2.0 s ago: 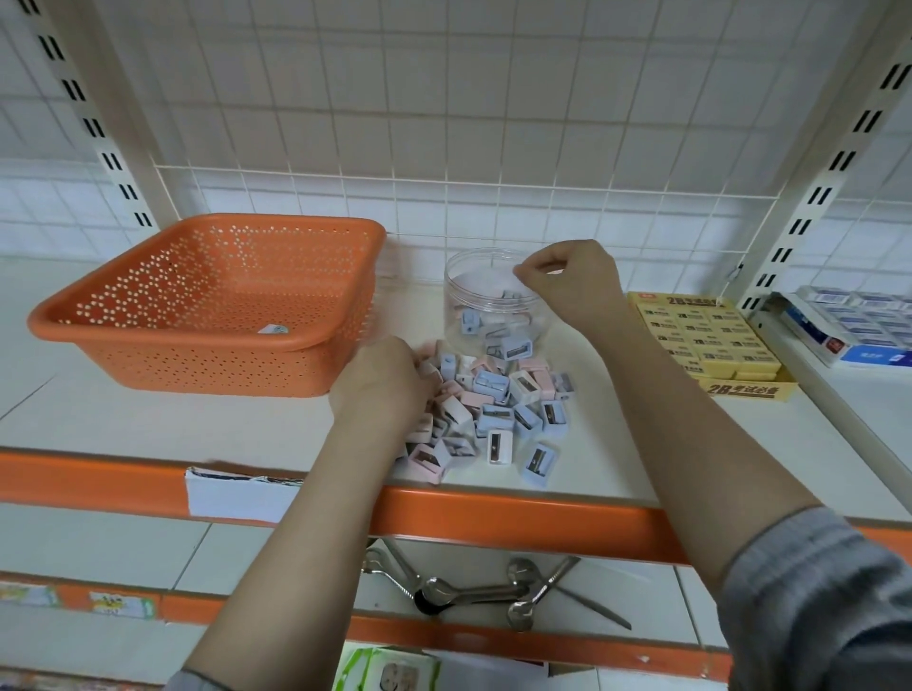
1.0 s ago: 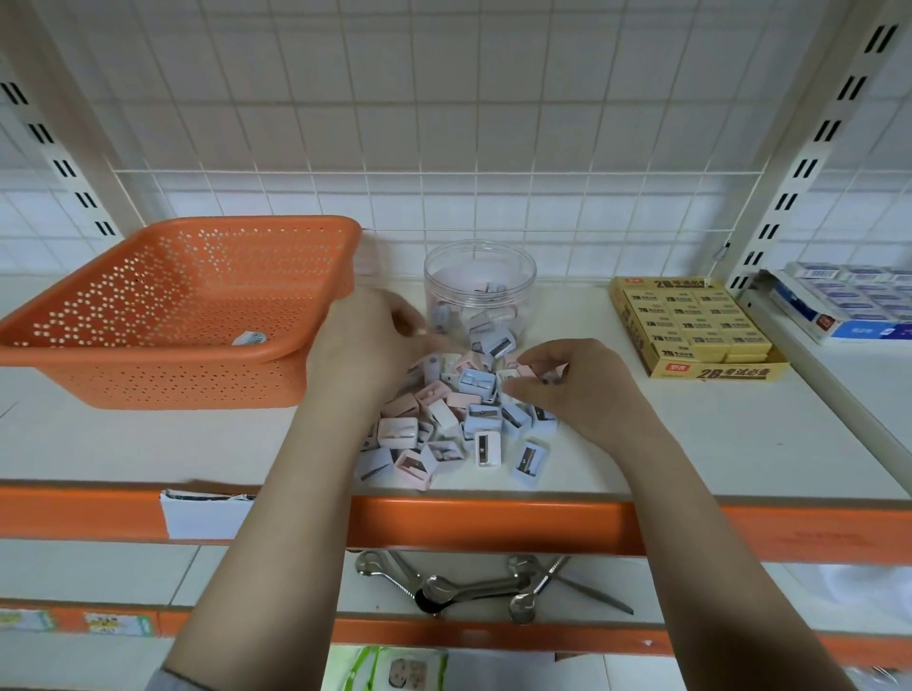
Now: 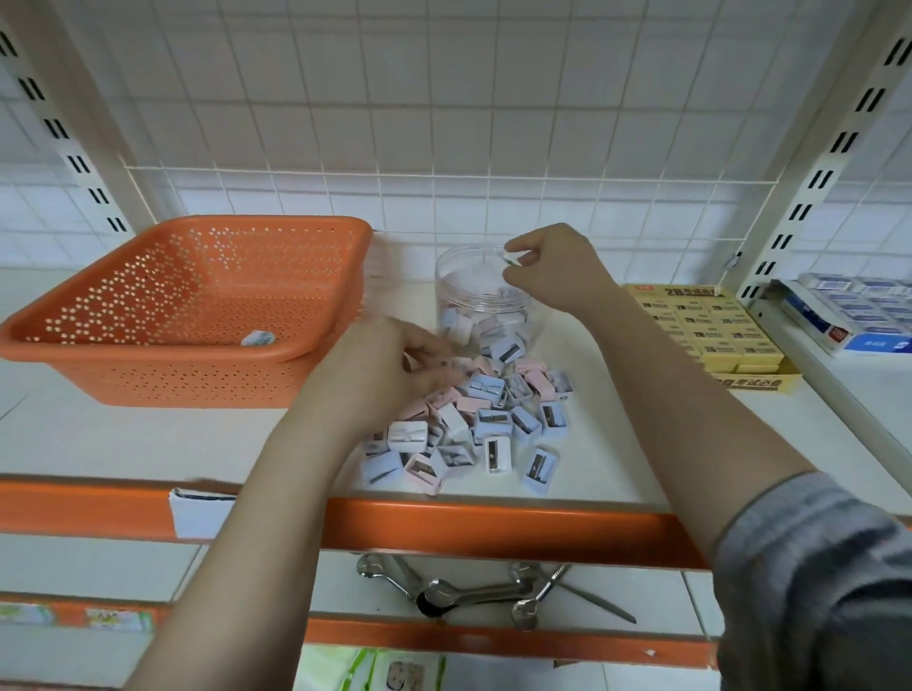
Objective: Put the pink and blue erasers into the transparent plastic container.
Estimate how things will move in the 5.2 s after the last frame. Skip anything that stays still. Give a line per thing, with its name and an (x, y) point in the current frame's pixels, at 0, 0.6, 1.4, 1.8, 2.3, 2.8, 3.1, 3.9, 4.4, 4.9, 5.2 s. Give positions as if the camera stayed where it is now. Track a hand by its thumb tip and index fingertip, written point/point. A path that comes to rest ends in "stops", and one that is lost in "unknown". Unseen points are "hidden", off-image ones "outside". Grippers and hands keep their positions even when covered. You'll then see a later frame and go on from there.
white sharpener: (408, 436) (421, 415) hidden hidden hidden hidden hidden hidden hidden hidden hidden
pink sharpener: (540, 383) (529, 375) (566, 270) hidden hidden hidden hidden hidden hidden hidden hidden
white sharpener: (452, 422) (452, 422) (452, 422) (454, 422) (479, 346) hidden hidden hidden hidden hidden hidden
blue sharpener: (559, 382) (559, 382) (559, 382) (559, 382) (556, 379) (576, 278) (496, 266) hidden hidden hidden hidden
blue sharpener: (442, 373) (442, 373) (442, 373) (442, 373) (442, 373) (442, 373) (453, 335) (479, 240) hidden hidden hidden
blue sharpener: (553, 416) (553, 416) (553, 416) (553, 416) (553, 416) (553, 416) (553, 416) (554, 412) (565, 344) hidden hidden
left hand: (465, 375)/(464, 357) (445, 433)/(446, 394) (475, 273)/(469, 251) (451, 440)/(458, 394) (489, 357)/(479, 332) (478, 269)/(467, 257) (461, 355)/(447, 345) (495, 244)/(476, 236) (471, 279)/(465, 263) (419, 408)/(428, 390) (396, 423)/(399, 391)
right hand: (509, 267)/(504, 242) (520, 379)/(538, 371) (562, 263)/(569, 270) (527, 251)/(531, 259) (540, 377)/(561, 366) (571, 280)/(583, 263) (501, 235)/(513, 226) (538, 416)/(553, 397) (555, 352)/(565, 326) (502, 273)/(504, 262) (487, 456)/(484, 418)

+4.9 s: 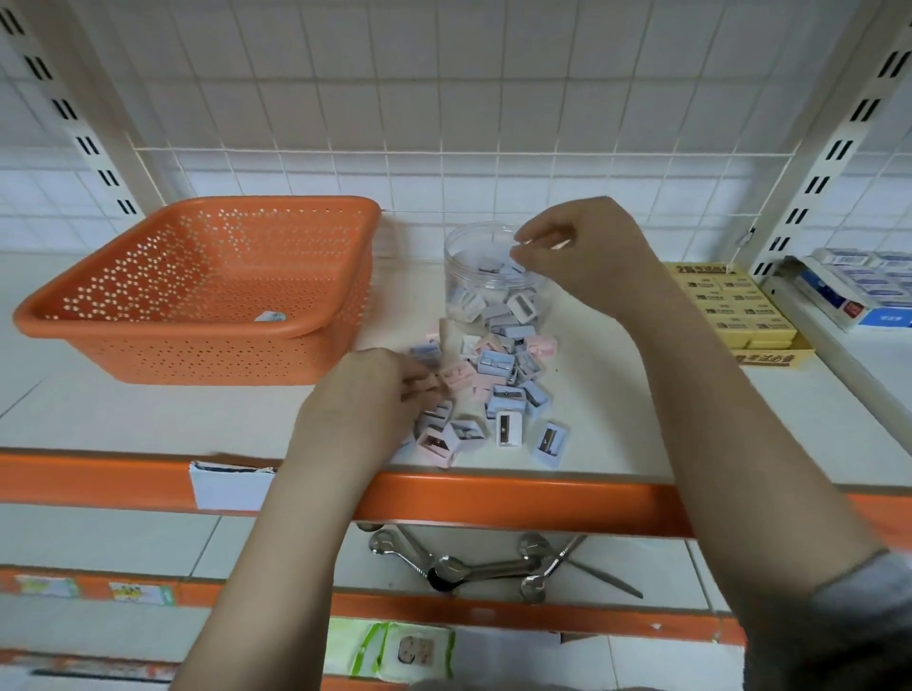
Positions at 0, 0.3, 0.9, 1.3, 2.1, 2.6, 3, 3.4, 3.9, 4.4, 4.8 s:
pale pink sharpener: hidden (389, 392) (392, 391) (448, 294) hidden hidden hidden hidden hidden hidden hidden
blue sharpener: (534, 395) (532, 393) (526, 391) (522, 389) (554, 224) hidden hidden hidden hidden hidden hidden
pink sharpener: hidden hidden hidden (491, 385) (491, 385) (491, 385) (501, 388) (507, 247) hidden hidden hidden
blue sharpener: (506, 399) (506, 399) (519, 401) (544, 408) (544, 408) (544, 408) (544, 408) (551, 400) (576, 317) hidden hidden
left hand: (431, 383)/(439, 367) (409, 397)/(411, 367) (408, 393)/(401, 373) (472, 296)/(467, 280) (481, 301)/(480, 307) (488, 376)/(486, 354) (497, 393)/(500, 355) (513, 251)/(501, 236) (480, 234)/(476, 228) (474, 369)/(459, 347) (476, 375)/(469, 358)
right hand: (513, 248)/(515, 238) (499, 429)/(496, 393) (498, 419)/(506, 385) (521, 395)/(513, 386) (578, 213)/(562, 220) (575, 265)/(566, 271) (558, 371)/(560, 366) (544, 413)/(551, 393) (566, 326)/(579, 320) (529, 242)/(538, 232) (518, 357)/(519, 338)

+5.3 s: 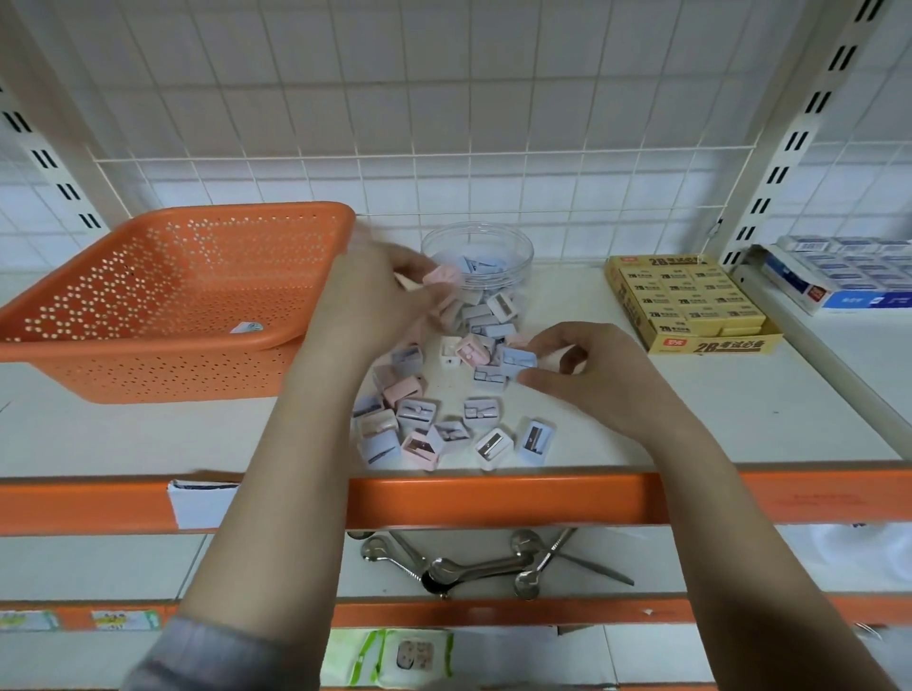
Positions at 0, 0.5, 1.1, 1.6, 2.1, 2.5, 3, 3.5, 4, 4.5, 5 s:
blue sharpener: (517, 358) (542, 346) (481, 261) hidden hidden hidden hidden hidden hidden hidden hidden
pink sharpener: (473, 350) (473, 350) (476, 348) (477, 321) hidden hidden hidden hidden hidden hidden hidden
pink sharpener: (519, 341) (519, 341) (519, 341) (519, 341) (519, 341) (531, 334) (497, 264) hidden hidden hidden hidden
blue sharpener: (490, 378) (490, 378) (490, 378) (490, 378) (490, 378) (490, 378) (490, 378) (490, 373) (462, 253) hidden hidden
blue sharpener: (534, 439) (534, 439) (534, 439) (534, 439) (534, 439) (534, 439) (534, 439) (534, 439) (534, 439) (513, 233) hidden
left hand: (448, 281)/(439, 265) (468, 234)/(459, 224) (467, 348)/(466, 322) (488, 327)/(479, 301) (461, 222)/(450, 210) (439, 298)/(444, 298) (471, 378)/(461, 366) (484, 385)/(482, 361) (464, 250)/(448, 233) (467, 355)/(473, 341) (420, 415)/(426, 384)
right hand: (517, 373)/(526, 356) (540, 353)/(551, 342) (492, 239)/(499, 228) (578, 346)/(572, 344) (548, 355)/(546, 344) (523, 341)/(533, 332) (493, 241)/(500, 239) (570, 339)/(567, 334) (557, 452)/(518, 425) (514, 244)/(517, 228) (512, 256)/(509, 251)

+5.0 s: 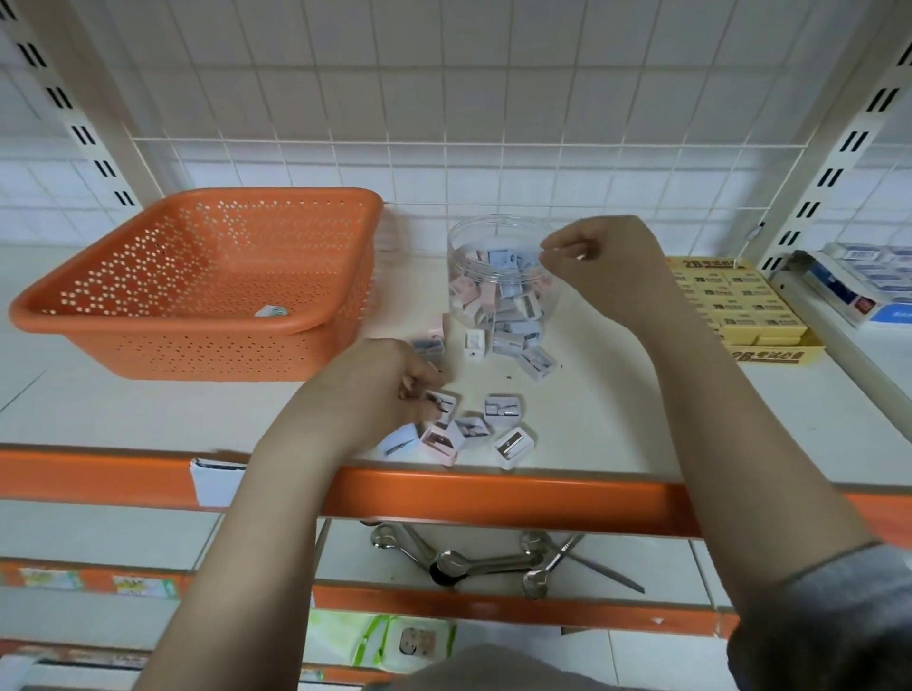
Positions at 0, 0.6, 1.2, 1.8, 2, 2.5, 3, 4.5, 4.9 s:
blue sharpener: (440, 405) (462, 330) (494, 256) hidden hidden hidden hidden hidden hidden
blue sharpener: (536, 362) (538, 352) (587, 362) hidden hidden hidden hidden hidden hidden
pink sharpener: (426, 381) (426, 381) (426, 381) (429, 360) (430, 353) (432, 335) (490, 253) hidden hidden
blue sharpener: (472, 426) (472, 426) (472, 426) (472, 426) (472, 426) (472, 426) (472, 426) (489, 293) hidden
left hand: (440, 409)/(448, 378) (470, 335)/(472, 303) (501, 241)/(485, 218) (429, 328)/(435, 329) (418, 358)/(412, 357) (440, 332)/(425, 328) (485, 232)/(475, 220) (491, 284)/(483, 271) (517, 247)/(522, 246)
right hand: (543, 251)/(540, 246) (533, 362)/(549, 337) (594, 367)/(596, 362) (539, 220)/(551, 212) (544, 243)/(544, 237) (529, 351)/(526, 343) (536, 405)/(529, 403) (575, 286)/(570, 295) (575, 369)/(568, 375)

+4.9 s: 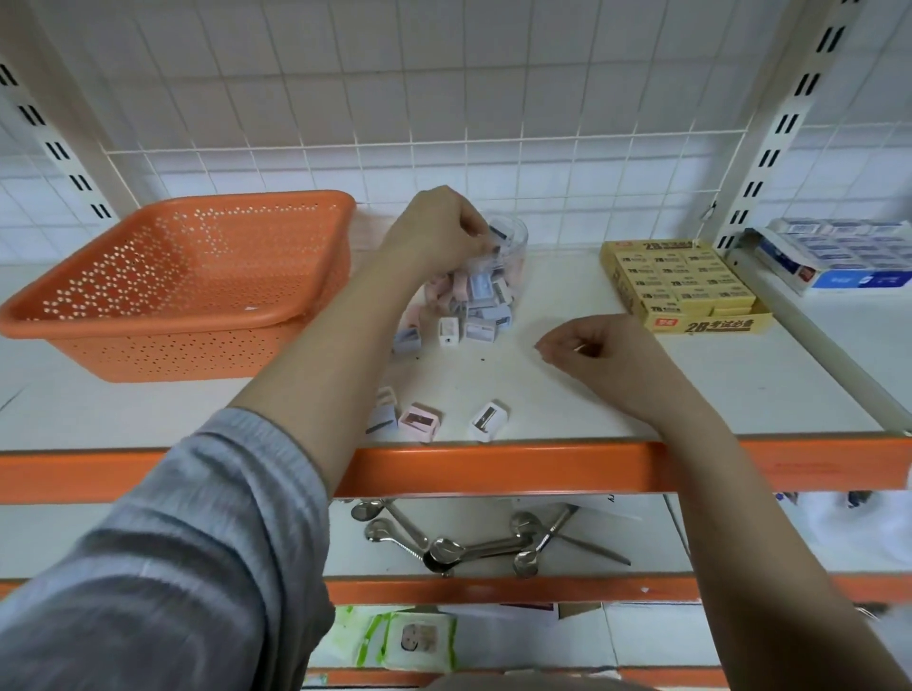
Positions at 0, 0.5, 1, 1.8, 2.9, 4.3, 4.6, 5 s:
white sharpener: (489, 419) (489, 420) (495, 221) hidden hidden hidden hidden hidden
white sharpener: (449, 331) (449, 331) (449, 331) (451, 326) (457, 242) hidden hidden hidden
pink sharpener: (411, 316) (411, 316) (411, 316) (411, 316) (411, 316) (429, 215) hidden hidden
left hand: (483, 237)/(488, 235) (396, 273)/(408, 274) (403, 321)/(414, 320) (452, 337)/(454, 313) (459, 239)/(444, 229) (435, 200)/(426, 234) (451, 202)/(427, 203) (414, 241)/(427, 250)
right hand: (541, 346)/(534, 351) (497, 433)/(462, 410) (486, 230)/(489, 208) (562, 276)/(556, 281) (526, 308)/(520, 297) (549, 239)/(532, 237) (561, 264)/(545, 261) (495, 319)/(499, 308)

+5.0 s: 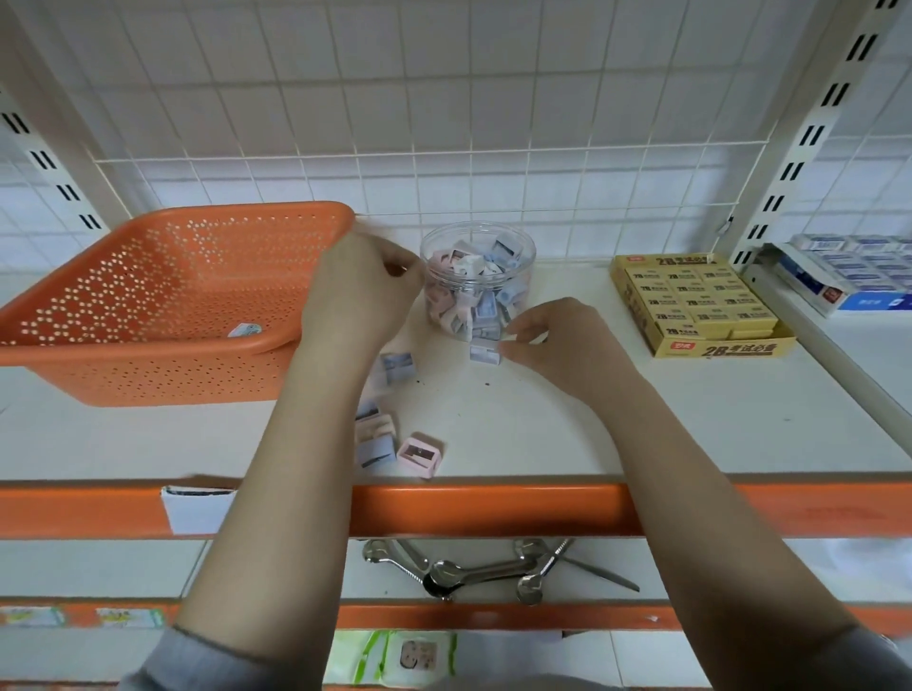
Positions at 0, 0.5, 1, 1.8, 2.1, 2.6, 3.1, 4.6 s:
blue sharpener: (486, 350) (519, 304) hidden hidden hidden hidden hidden hidden
blue sharpener: (398, 366) (406, 358) (404, 352) (502, 252) stops
pink sharpener: (419, 454) (419, 454) (419, 454) (419, 454) (419, 454) (425, 442) (503, 354) hidden
left hand: (416, 261)/(429, 270) (402, 359)/(396, 333) (404, 352)/(408, 349) (470, 193)/(472, 199) (403, 235)/(417, 238) (360, 334)/(374, 330) (395, 456)/(388, 434) (372, 222)/(387, 238)
right hand: (501, 341)/(505, 328) (519, 310)/(535, 319) (507, 218)/(516, 227) (549, 347)/(545, 354) (453, 434)/(440, 415) (408, 461)/(421, 441) (495, 355)/(505, 364) (483, 291)/(478, 305)

